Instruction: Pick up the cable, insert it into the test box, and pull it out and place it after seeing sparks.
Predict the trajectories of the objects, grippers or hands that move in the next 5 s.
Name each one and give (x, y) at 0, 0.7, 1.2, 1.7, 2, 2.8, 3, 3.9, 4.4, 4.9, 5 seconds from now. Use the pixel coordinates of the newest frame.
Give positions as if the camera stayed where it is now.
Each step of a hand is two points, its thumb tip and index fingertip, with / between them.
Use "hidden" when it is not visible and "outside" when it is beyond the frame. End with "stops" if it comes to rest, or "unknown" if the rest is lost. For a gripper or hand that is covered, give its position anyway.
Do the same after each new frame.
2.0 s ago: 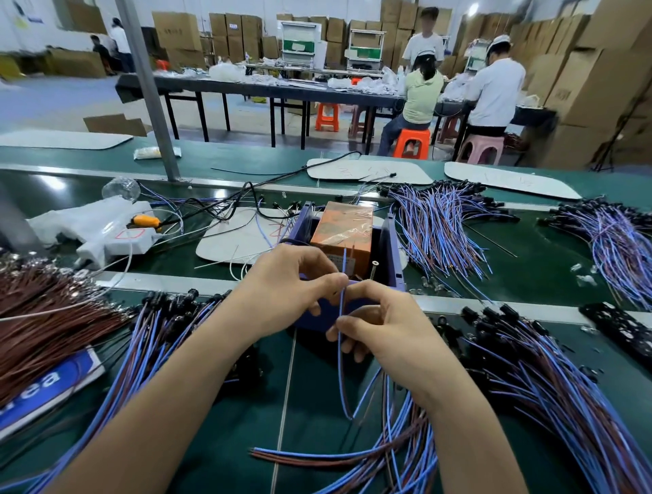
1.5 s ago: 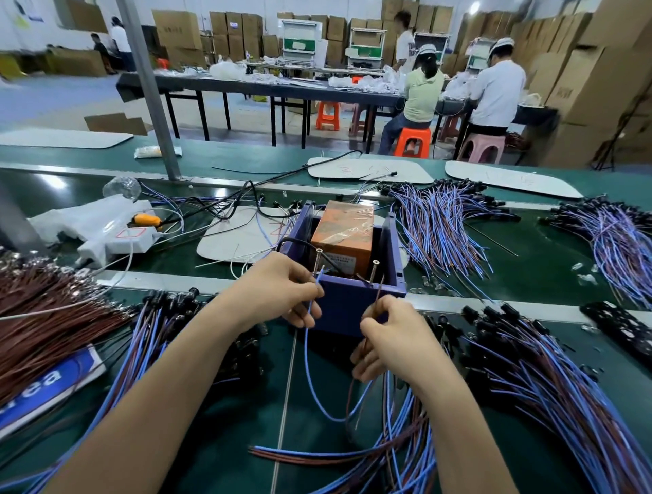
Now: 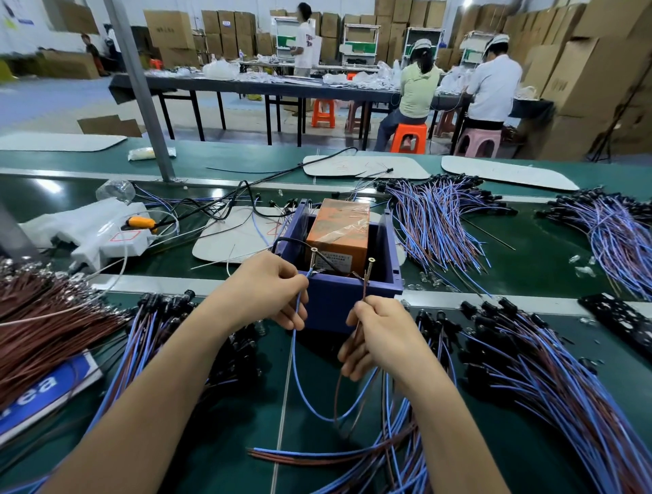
blue and brown cable with black socket: hidden hidden hidden hidden hidden (219, 326) (232, 337) (376, 369) (382, 375) (378, 386) (380, 392)
left hand: (298, 282)/(302, 304) (296, 290)/(300, 310) (302, 288)/(305, 308) (242, 353)/(301, 381) (230, 311)/(230, 306) (270, 280)/(273, 267) (328, 279)/(327, 254) (299, 313)/(301, 321) (330, 322)/(330, 319) (342, 281)/(335, 250) (346, 286)/(342, 272)
right hand: (359, 311)/(349, 324) (358, 326)/(346, 334) (358, 326)/(348, 336) (304, 371)/(297, 442) (295, 356)/(292, 400) (315, 290)/(284, 301) (284, 314)/(268, 298) (435, 308)/(441, 341) (372, 303)/(370, 278) (333, 294)/(334, 307) (334, 298)/(340, 315)

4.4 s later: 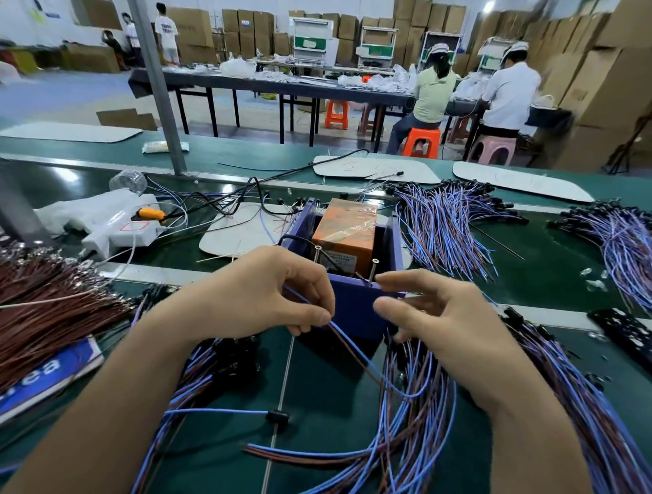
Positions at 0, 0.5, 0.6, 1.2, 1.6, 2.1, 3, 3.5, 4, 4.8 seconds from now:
blue and brown cable with black socket: (379, 377) (375, 388) (376, 394) (383, 403) (374, 403) (373, 403) hidden hidden hidden hidden
blue and brown cable with black socket: (194, 410) (194, 410) (194, 410) (194, 410) (194, 410) (194, 410) (194, 406) (347, 318) (364, 358) (368, 388)
left hand: (329, 320)/(330, 318) (344, 280)/(339, 249) (348, 285)/(344, 272) (317, 287)/(316, 300) (311, 282)/(310, 295) (318, 288)/(317, 300) (310, 304)/(314, 317) (293, 311)/(311, 321) (308, 321)/(316, 323) (345, 288)/(350, 289)
right hand: (373, 304)/(372, 279) (334, 293)/(334, 306) (336, 297)/(340, 314) (378, 311)/(373, 322) (372, 305)/(364, 318) (367, 309)/(361, 321) (286, 386)/(281, 389) (486, 347)/(464, 346) (383, 290)/(376, 270) (354, 318)/(349, 313)

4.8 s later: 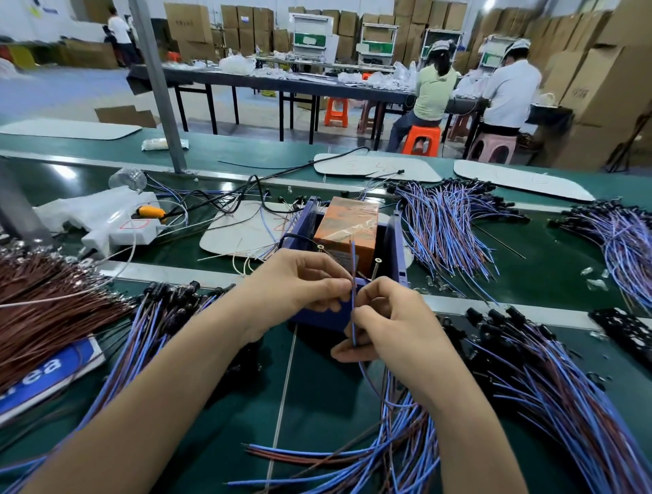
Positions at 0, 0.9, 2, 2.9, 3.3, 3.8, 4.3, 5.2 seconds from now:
blue and brown cable with black socket: hidden hidden hidden hidden (300, 354) (436, 269) (539, 262) (371, 356)
left hand: (348, 287)/(353, 289) (311, 287)/(315, 302) (323, 355)/(323, 367) (254, 330)/(273, 333) (350, 268)/(369, 262) (349, 281)/(378, 269) (317, 268)/(342, 266) (363, 270)/(373, 241)
right hand: (357, 317)/(352, 313) (369, 317)/(365, 339) (413, 337)/(419, 360) (386, 328)/(388, 347) (364, 265)/(320, 307) (485, 254)/(472, 245) (625, 246)/(593, 239) (355, 369)/(350, 388)

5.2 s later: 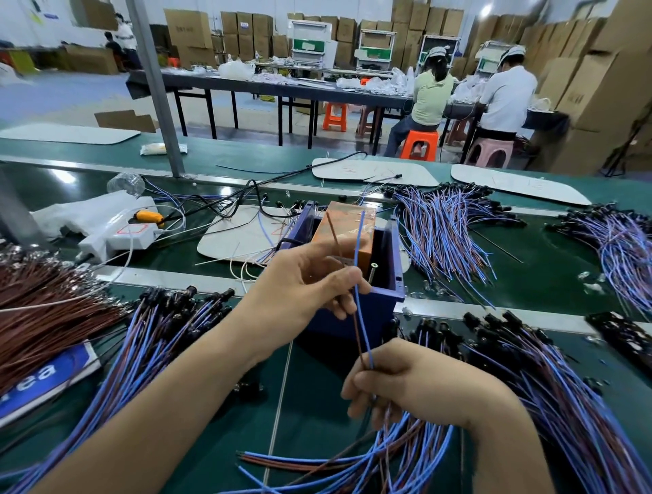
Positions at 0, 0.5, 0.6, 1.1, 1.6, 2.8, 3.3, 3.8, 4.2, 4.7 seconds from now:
blue and brown cable with black socket: (367, 362) (359, 408) (368, 408) (371, 412) (356, 416) (340, 419) (353, 418) (292, 455) stops
blue and brown cable with black socket: hidden hidden hidden hidden hidden hidden hidden hidden (213, 378) (346, 300)
left hand: (359, 276)/(368, 246) (369, 309)/(378, 326) (355, 286)/(364, 316) (309, 276)/(317, 310) (311, 279)/(319, 310) (311, 287)/(317, 322) (314, 332)/(328, 350) (280, 292)/(283, 313) (296, 321)/(291, 340) (295, 301)/(313, 310)
right hand: (351, 375)/(346, 394) (378, 286)/(364, 293) (378, 290)/(363, 302) (370, 302)/(355, 315) (362, 302)/(344, 309) (362, 303)/(344, 306) (335, 302)/(318, 319) (273, 373)/(269, 362) (265, 363)/(256, 351) (478, 288)/(471, 308)

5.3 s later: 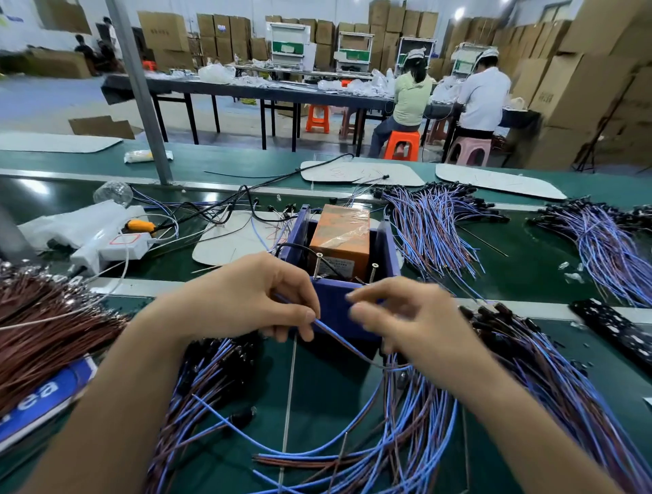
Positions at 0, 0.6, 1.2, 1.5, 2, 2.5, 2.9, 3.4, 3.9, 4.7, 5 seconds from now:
blue and brown cable with black socket: (369, 360) (358, 384) (352, 388) (352, 389) (354, 391) hidden hidden hidden hidden hidden hidden
blue and brown cable with black socket: (185, 441) (185, 441) (185, 441) (185, 441) (185, 441) (185, 441) (185, 441) (181, 474) (264, 363) (306, 327) (323, 312)
left hand: (314, 314)/(316, 320) (344, 299)/(340, 306) (323, 294)/(326, 308) (318, 299)/(321, 312) (320, 299)/(323, 311) (283, 253)/(289, 283) (269, 271)/(272, 292) (274, 275)/(274, 297) (334, 340)/(351, 350) (318, 348)/(329, 349) (319, 306)/(315, 311)
right hand: (347, 314)/(347, 306) (369, 314)/(365, 319) (361, 316)/(357, 318) (359, 317)/(355, 320) (356, 319)/(353, 320) (286, 432)/(283, 446) (243, 480)/(232, 479) (224, 432)/(212, 422) (413, 329)/(410, 328) (308, 345)/(293, 307) (325, 316)/(320, 328)

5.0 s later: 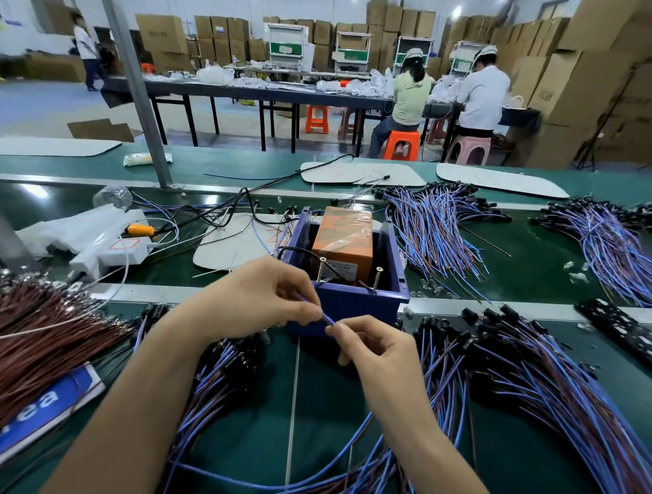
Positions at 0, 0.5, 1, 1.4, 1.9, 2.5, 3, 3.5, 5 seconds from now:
blue and brown cable with black socket: (328, 320) (378, 373) (374, 398) (375, 400) (355, 425) hidden hidden hidden hidden
blue and brown cable with black socket: hidden hidden hidden hidden hidden hidden hidden (276, 379) (336, 317)
left hand: (323, 312)/(319, 317) (348, 292)/(346, 299) (319, 292)/(326, 311) (309, 296)/(319, 311) (325, 335)/(325, 352) (280, 263)/(289, 277) (286, 271)/(297, 284) (324, 322)/(338, 328) (282, 309)/(307, 309)
right hand: (330, 322)/(324, 335) (376, 319)/(370, 325) (379, 337)/(373, 346) (385, 336)/(379, 345) (342, 391)/(340, 403) (238, 408)/(225, 381) (241, 426)/(225, 410) (370, 317)/(358, 307) (355, 383)/(320, 375)

